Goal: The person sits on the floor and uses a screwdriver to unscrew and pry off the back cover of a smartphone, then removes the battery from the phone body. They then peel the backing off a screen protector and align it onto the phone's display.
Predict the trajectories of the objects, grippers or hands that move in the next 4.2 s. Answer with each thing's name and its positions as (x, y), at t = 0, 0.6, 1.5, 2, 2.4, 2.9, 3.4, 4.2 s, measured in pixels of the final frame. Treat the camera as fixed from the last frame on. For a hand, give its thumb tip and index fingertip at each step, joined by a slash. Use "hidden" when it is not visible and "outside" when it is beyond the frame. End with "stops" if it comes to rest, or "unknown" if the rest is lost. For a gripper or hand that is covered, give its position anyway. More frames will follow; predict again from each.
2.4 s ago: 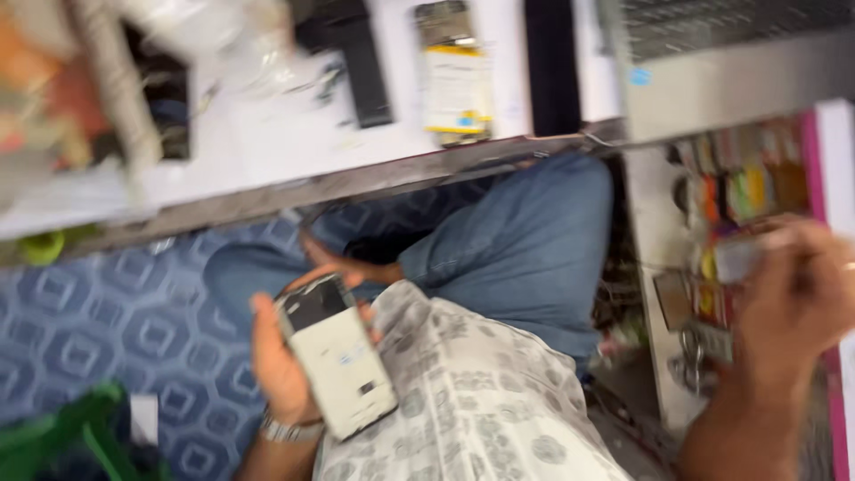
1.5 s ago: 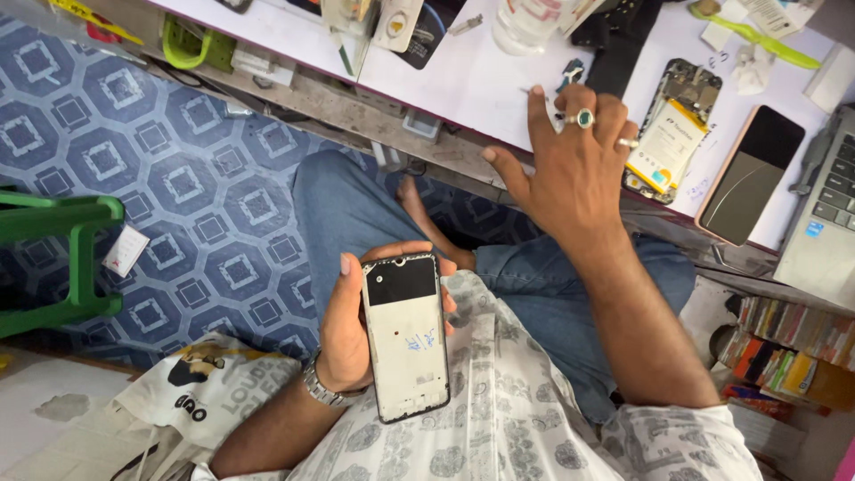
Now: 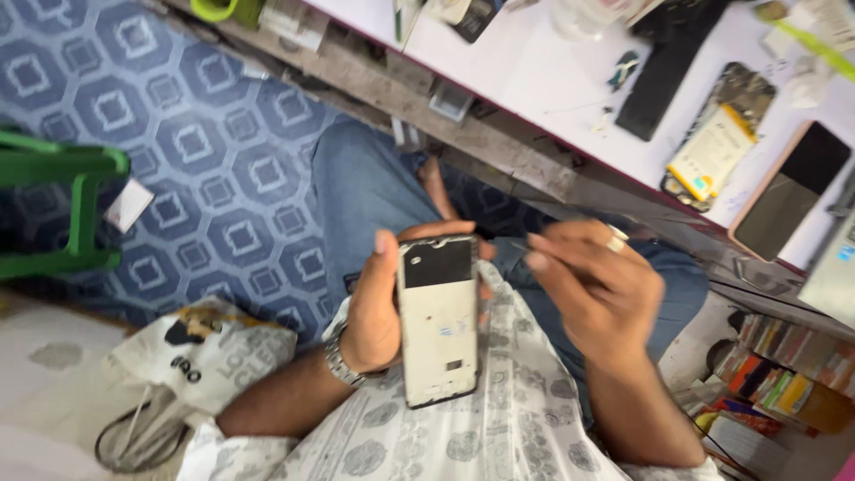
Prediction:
phone frame with white and black panel: (438, 321) (528, 346) (558, 365) (561, 363) (560, 354) (568, 341) (568, 340) (574, 337)
thin metal blade: (521, 239) (523, 287) (527, 382) (530, 377) (520, 374) (502, 377) (502, 367) (505, 383)
left hand: (375, 230)/(467, 226) (474, 304)/(553, 259) (489, 416)/(558, 298) (492, 411)/(560, 298) (484, 397)/(555, 298) (502, 384)/(565, 286) (506, 379)/(565, 286) (513, 375)/(571, 281)
right hand: (535, 261)/(539, 242) (547, 344)/(551, 341) (532, 375)/(561, 380) (533, 374)/(563, 375) (508, 372)/(542, 367) (524, 385)/(543, 384) (529, 382)/(542, 382) (533, 384)/(551, 385)

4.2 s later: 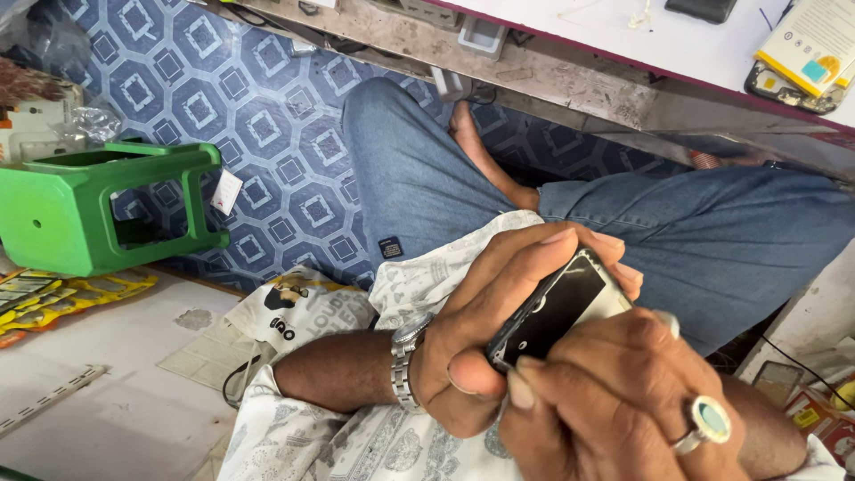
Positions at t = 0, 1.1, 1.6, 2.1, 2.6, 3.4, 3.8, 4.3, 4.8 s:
phone frame with white and black panel: (561, 315) (568, 330) (570, 333) (571, 335) (571, 336) (577, 340) (567, 381) (552, 403) (549, 420)
thin metal blade: (508, 365) (523, 353) (532, 355) (539, 348) (541, 345) (536, 358) (544, 366) (537, 366) (557, 356)
left hand: (458, 375)/(569, 232) (461, 387)/(578, 245) (466, 389)/(579, 248) (471, 391)/(584, 253) (469, 387)/(583, 251) (481, 386)/(595, 252) (479, 391)/(618, 265) (487, 370)/(617, 266) (489, 360)/(623, 272)
right hand: (546, 365)/(568, 368) (564, 359)/(582, 346) (539, 336)/(564, 334) (565, 355)/(589, 355) (551, 347)/(582, 355) (541, 366)/(564, 364) (543, 385)/(581, 379) (534, 367)/(569, 375) (562, 372)/(603, 381)

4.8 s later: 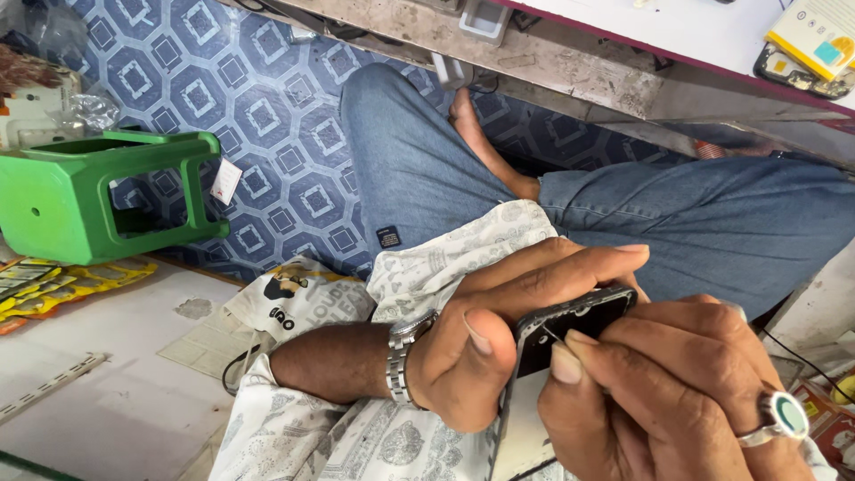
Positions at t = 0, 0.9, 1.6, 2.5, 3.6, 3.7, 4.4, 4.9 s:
phone frame with white and black panel: (540, 390) (527, 407) (521, 410) (525, 420) (529, 413) (529, 413) (527, 401) (531, 398)
thin metal blade: (552, 335) (553, 323) (547, 326) hidden (567, 326) (567, 326) (534, 352) (542, 377)
left hand: (479, 325)/(621, 246) (487, 290)/(630, 269) (487, 295)/(624, 271) (524, 286)/(647, 290) (526, 282)/(618, 310) (527, 281)/(618, 307) (519, 267)/(642, 283) (518, 254)/(649, 275)
right hand: (556, 352)/(598, 360) (579, 340)/(596, 331) (564, 358)/(580, 344) (560, 367)/(577, 330) (594, 334)/(605, 326) (595, 333)/(606, 325) (548, 390)/(567, 370) (516, 386)/(553, 376)

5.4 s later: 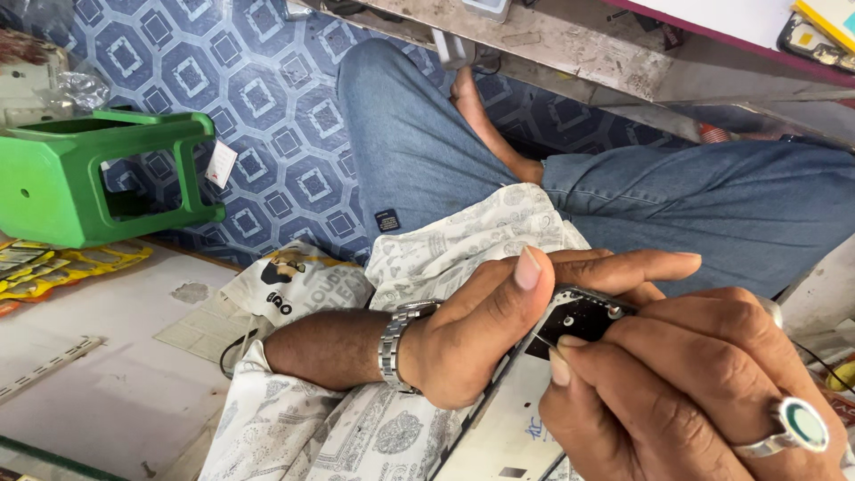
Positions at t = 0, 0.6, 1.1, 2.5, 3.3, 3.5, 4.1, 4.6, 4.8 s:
phone frame with white and black panel: (526, 395) (527, 394) (528, 393) (537, 357) (529, 339) (549, 373) (547, 391) (540, 383) (539, 385)
thin metal blade: (545, 343) (536, 353) (539, 347) (682, 404) (683, 385) (660, 371) (572, 315) (562, 280) (564, 280)
left hand: (531, 247)/(664, 280) (524, 252)/(662, 283) (527, 252)/(660, 279) (450, 157)/(623, 205) (415, 130)/(618, 168) (469, 170)/(646, 219) (490, 196)/(650, 247) (507, 217)/(613, 263) (509, 212)/(621, 261)
right hand: (563, 363)/(588, 358) (538, 387)/(557, 368) (549, 376)/(569, 365) (645, 378)/(696, 386) (683, 374)/(693, 365) (699, 382)/(697, 329) (604, 319)/(618, 318) (605, 295)/(617, 297) (603, 291)/(615, 288)

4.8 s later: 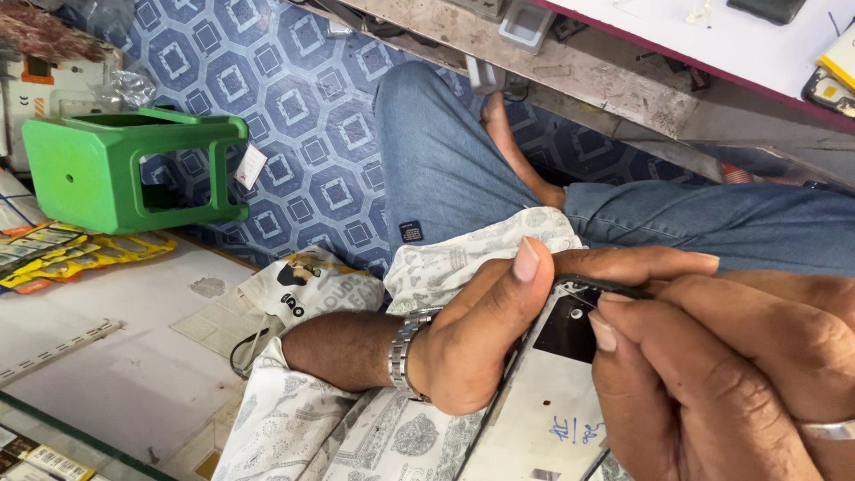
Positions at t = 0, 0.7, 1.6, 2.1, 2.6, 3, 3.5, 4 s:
phone frame with white and black panel: (554, 394) (550, 400) (566, 364) (566, 363) (566, 355) (567, 346) (535, 334) (559, 347)
thin metal blade: (583, 303) (568, 318) (539, 348) (538, 351) (530, 361) (514, 369) (670, 369) (663, 354)
left hand: (540, 240)/(635, 292) (531, 246)/(664, 282) (534, 206)/(657, 247) (527, 201)/(653, 245) (526, 202)/(646, 245) (532, 190)/(648, 226) (429, 178)/(631, 157) (456, 227)/(633, 177)
right hand: (617, 316)/(628, 313) (593, 350)/(597, 328) (570, 367)/(561, 344) (565, 372)/(564, 354) (563, 404)/(559, 365) (543, 389)/(543, 366) (673, 344)/(691, 344) (694, 355)/(692, 345)

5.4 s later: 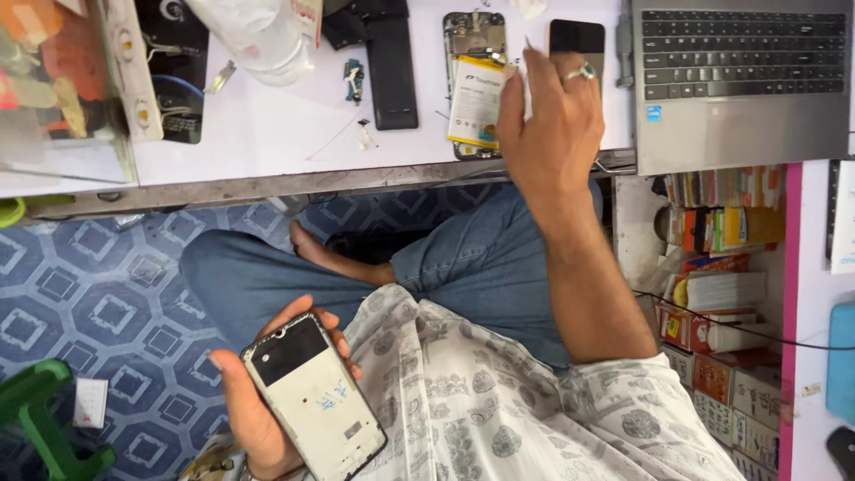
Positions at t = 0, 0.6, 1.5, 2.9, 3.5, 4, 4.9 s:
phone frame with white and black panel: (314, 398) (306, 402) (319, 393) (301, 412) (281, 402) (271, 417) (306, 449)
yellow and white phone battery: (477, 103) (487, 90) (514, 217) (474, 106) stops
crumpled white tissue: (529, 7) hidden hidden (521, 6) outside (545, 3) outside
left hand: (210, 352)/(308, 298) (197, 357)/(297, 299) (217, 336)/(326, 285) (201, 370)/(292, 317) (179, 364)/(268, 312) (167, 376)/(256, 320) (189, 416)/(283, 346)
right hand: (516, 75)/(528, 54) (468, 93)/(527, 44) (529, 208)/(521, 181) outside outside outside outside

